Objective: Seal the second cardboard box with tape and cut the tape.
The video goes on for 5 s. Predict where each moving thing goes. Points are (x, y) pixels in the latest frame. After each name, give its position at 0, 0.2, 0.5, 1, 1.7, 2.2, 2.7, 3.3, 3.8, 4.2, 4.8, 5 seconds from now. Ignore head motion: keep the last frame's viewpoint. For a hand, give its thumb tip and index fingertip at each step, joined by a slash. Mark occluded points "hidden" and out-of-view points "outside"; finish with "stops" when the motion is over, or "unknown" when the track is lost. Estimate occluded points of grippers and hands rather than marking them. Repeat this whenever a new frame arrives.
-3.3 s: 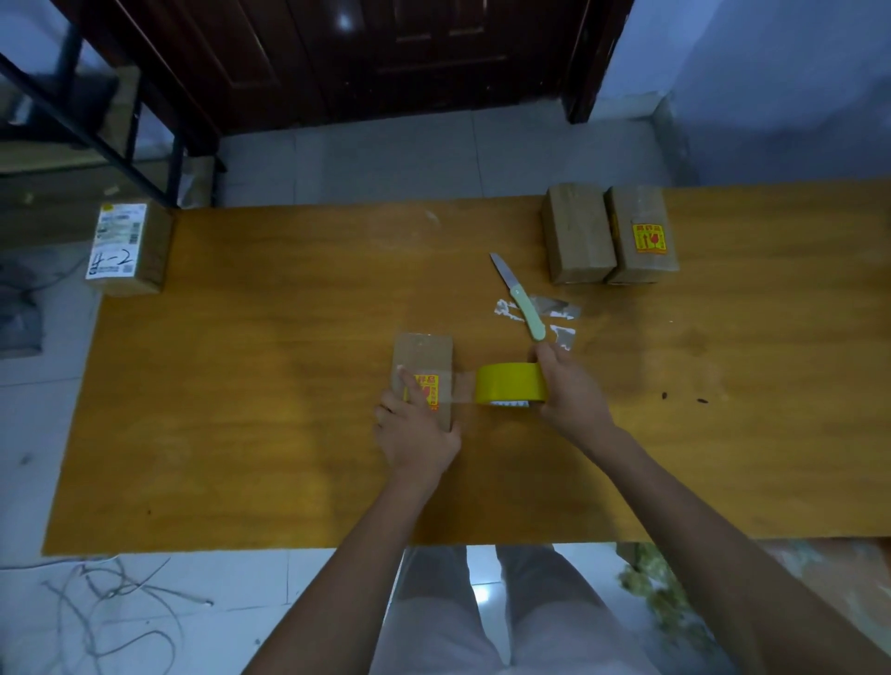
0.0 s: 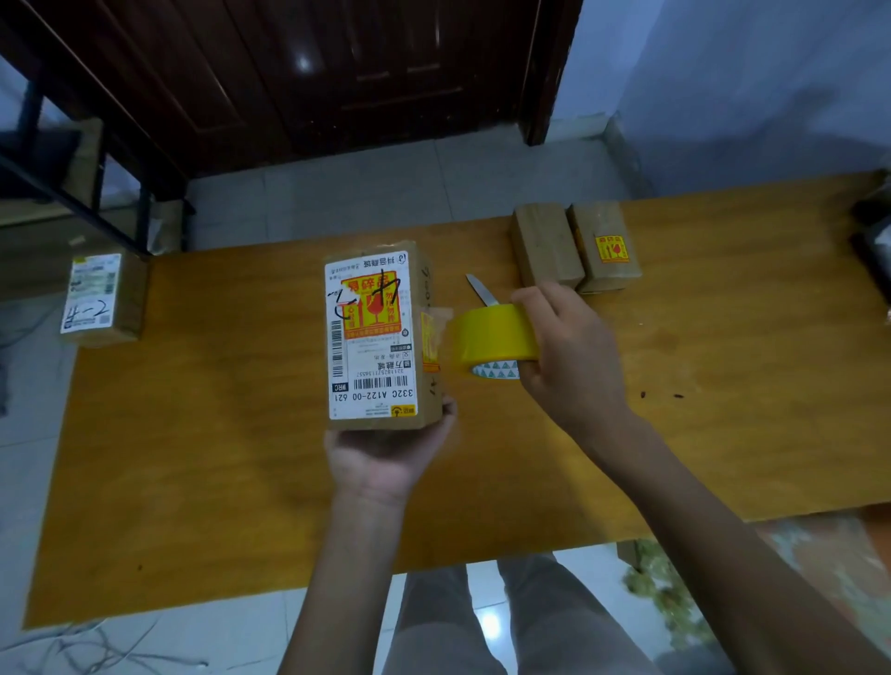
cardboard box with shipping label and yellow stickers: hidden hidden hidden (407, 319) (428, 328) (396, 322) (372, 325) (362, 307) (380, 279) (402, 276) (410, 299) (418, 309)
yellow roll of packing tape: (497, 341) (491, 340) (482, 336) (497, 332) (473, 339) (477, 320) (539, 305) (516, 300) (491, 296) (492, 298) (475, 308) (453, 314)
right hand: (516, 352)/(515, 303) (507, 352)/(510, 303) (497, 345)/(500, 300) (518, 339)/(509, 297) (505, 337)/(489, 305) (482, 331)/(513, 295) (578, 305)/(566, 262) (545, 310)/(544, 258) (517, 308)/(517, 252) (515, 297)/(512, 250) (501, 317)/(503, 268) (483, 314)/(481, 263)

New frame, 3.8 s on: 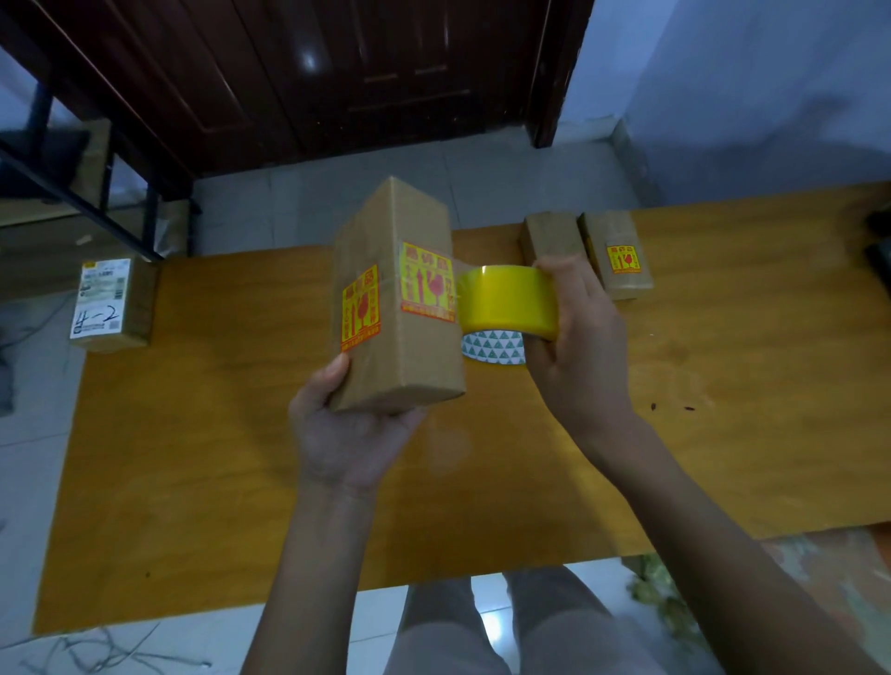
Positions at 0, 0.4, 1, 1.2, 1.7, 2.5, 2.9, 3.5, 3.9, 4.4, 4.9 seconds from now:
cardboard box with shipping label and yellow stickers: (397, 299) (418, 294) (425, 317) (431, 323) (399, 331) (382, 321) (380, 310) (400, 281) (424, 276) (428, 301) (430, 368)
yellow roll of packing tape: (507, 313) (509, 317) (491, 325) (468, 331) (466, 315) (547, 301) (536, 306) (513, 302) (511, 294) (486, 305) (471, 316)
left hand: (374, 346)/(412, 318) (373, 331)/(413, 318) (402, 332)/(417, 333) (469, 387)/(416, 353) (435, 362)/(402, 351) (384, 357)/(383, 340) (369, 352)/(395, 321) (392, 331)/(437, 299) (386, 311)/(425, 298) (449, 346)/(423, 328) (447, 363)/(418, 360)
right hand: (533, 326)/(534, 269) (533, 317)/(529, 268) (516, 334)/(519, 285) (498, 331)/(497, 280) (475, 333)/(505, 300) (581, 308)/(586, 256) (567, 319)/(575, 267) (541, 317)/(548, 265) (539, 307)/(547, 258) (526, 324)/(533, 263) (488, 330)/(515, 303)

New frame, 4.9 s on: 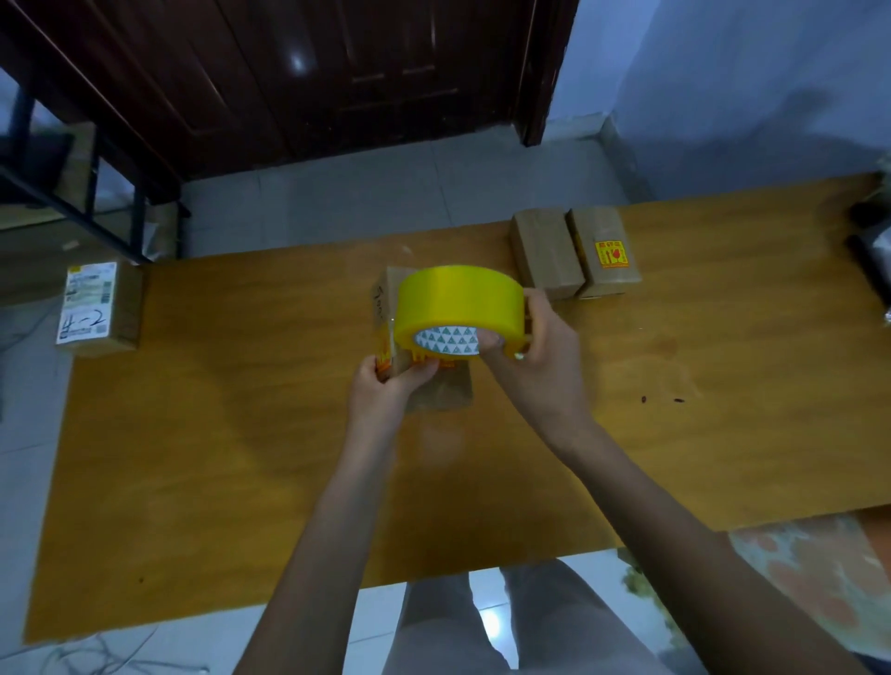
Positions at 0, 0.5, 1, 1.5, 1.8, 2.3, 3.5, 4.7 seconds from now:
cardboard box with shipping label and yellow stickers: (420, 365) (372, 335) (370, 353) (392, 393) (406, 409) (393, 414) (404, 429) (408, 428)
yellow roll of packing tape: (459, 312) (527, 327) (516, 346) (512, 378) (510, 388) (506, 393) (543, 392) (560, 384)
left hand: (437, 359)/(408, 358) (373, 361)/(373, 351) (363, 383)/(375, 374) (391, 416)/(402, 404) (405, 428)/(399, 424) (396, 436)/(354, 441) (390, 357)/(390, 381) (391, 360)/(388, 379)
right hand: (476, 325)/(503, 298) (559, 338)/(565, 290) (538, 360)/(544, 312) (535, 391)/(535, 342) (546, 398)/(533, 359) (540, 408)/(531, 364) (576, 414)/(574, 369) (609, 418)/(636, 346)

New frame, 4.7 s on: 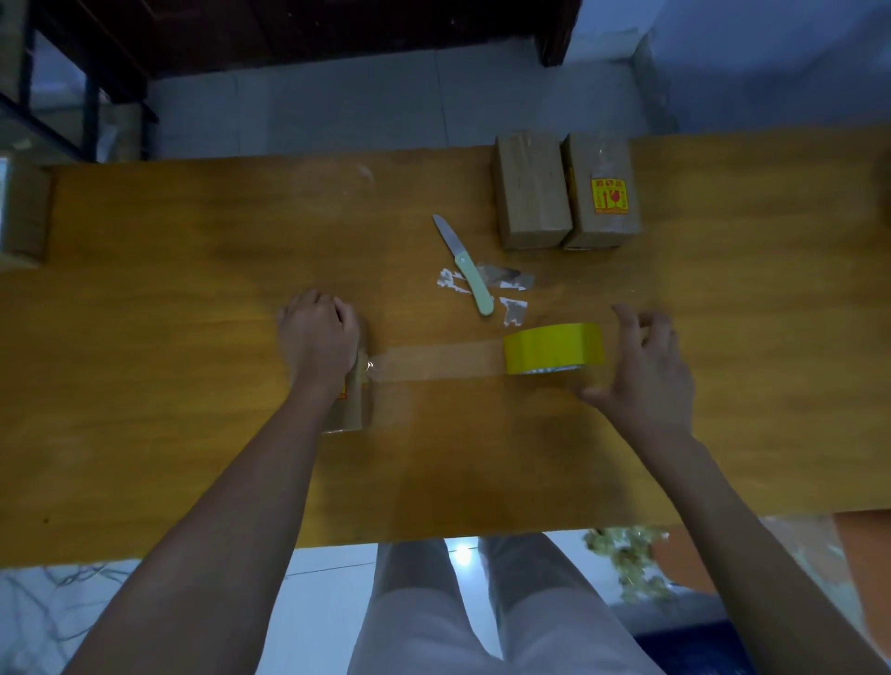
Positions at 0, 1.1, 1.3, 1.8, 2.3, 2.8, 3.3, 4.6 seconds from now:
cardboard box with shipping label and yellow stickers: (348, 383) (343, 379) (342, 380) (338, 382) (309, 386) (285, 393) (285, 390) (304, 372)
yellow roll of packing tape: (553, 348) (553, 348) (553, 348) (553, 348) (553, 348) (464, 352) (470, 353) (473, 343)
small knife with pale green handle: (464, 264) (413, 311) (419, 346) (390, 396) (427, 396) (505, 301) (510, 317) (406, 376)
left hand: (331, 304)/(330, 326) (326, 333)/(320, 330) (324, 336)/(317, 328) (320, 339)/(316, 330) (280, 346)/(274, 342) (258, 351)/(255, 346) (261, 346)/(258, 339) (283, 328)/(280, 324)
right hand: (575, 392)/(619, 312) (416, 335)/(431, 348) (422, 373)/(437, 377) (390, 421)/(401, 420) (422, 421)/(434, 415) (464, 354)/(500, 327) (479, 376)/(504, 328) (414, 405)/(414, 414)

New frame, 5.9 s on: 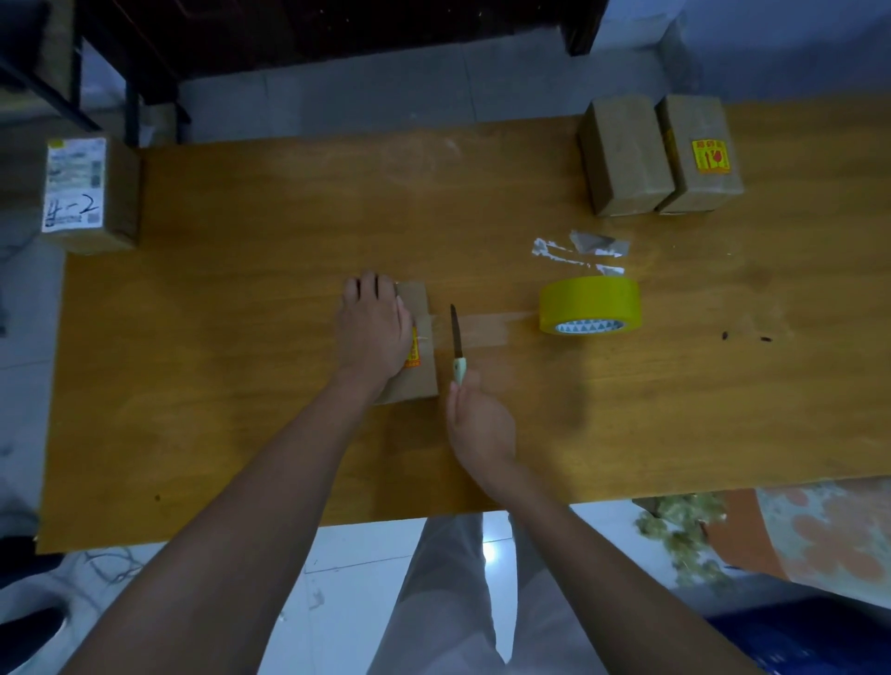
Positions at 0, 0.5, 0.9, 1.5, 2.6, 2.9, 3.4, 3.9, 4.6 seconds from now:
cardboard box with shipping label and yellow stickers: (411, 344) (411, 343) (395, 342) (385, 341) (402, 339) (459, 263) (557, 243) (594, 228) (613, 239)
small knife with pale green handle: (459, 359) (465, 377) (475, 245) (457, 245) stops
left hand: (394, 299)/(381, 295) (394, 297)/(384, 297) (369, 297)/(370, 293) (367, 294)/(367, 288) (384, 291)/(379, 282) (448, 241)/(435, 265) (499, 210)/(530, 241) (562, 205)/(568, 226) (545, 216)/(532, 213)
right hand: (452, 381)/(460, 388) (458, 397)/(462, 406) (466, 273)/(466, 284) (402, 312)/(396, 327) (401, 315)/(410, 328) (473, 246)/(475, 253) (588, 214)/(560, 242) (625, 199)/(616, 194) (693, 207)/(633, 258)

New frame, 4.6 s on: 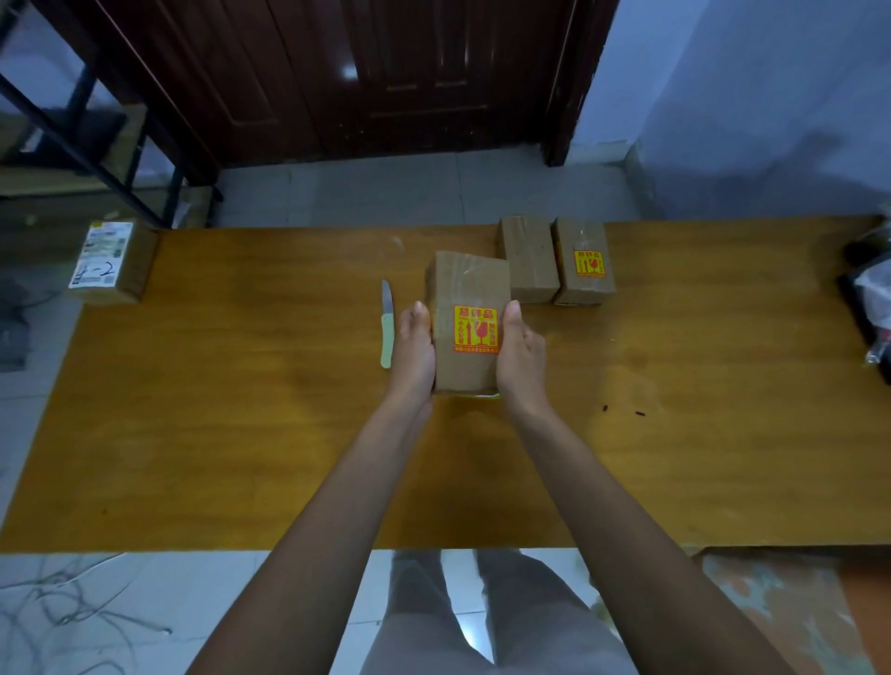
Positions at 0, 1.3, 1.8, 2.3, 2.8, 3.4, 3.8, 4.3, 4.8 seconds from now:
cardboard box with shipping label and yellow stickers: (468, 323) (418, 327) (426, 328) (442, 331) (442, 324) (463, 331) (476, 333) (440, 326) (176, 379)
left hand: (418, 303)/(420, 299) (397, 309)/(405, 327) (387, 309)/(403, 329) (427, 316)/(425, 328) (415, 329)/(453, 329) (454, 287)/(452, 293) (462, 281)/(475, 322) (419, 312)/(423, 327) (129, 368)/(174, 375)
right hand: (515, 304)/(477, 338) (415, 315)/(437, 318) (437, 313)/(441, 345) (448, 321)/(454, 330) (448, 331)/(494, 309) (482, 295)/(503, 254) (481, 316)/(492, 319) (457, 309)/(455, 320) (180, 368)/(207, 365)

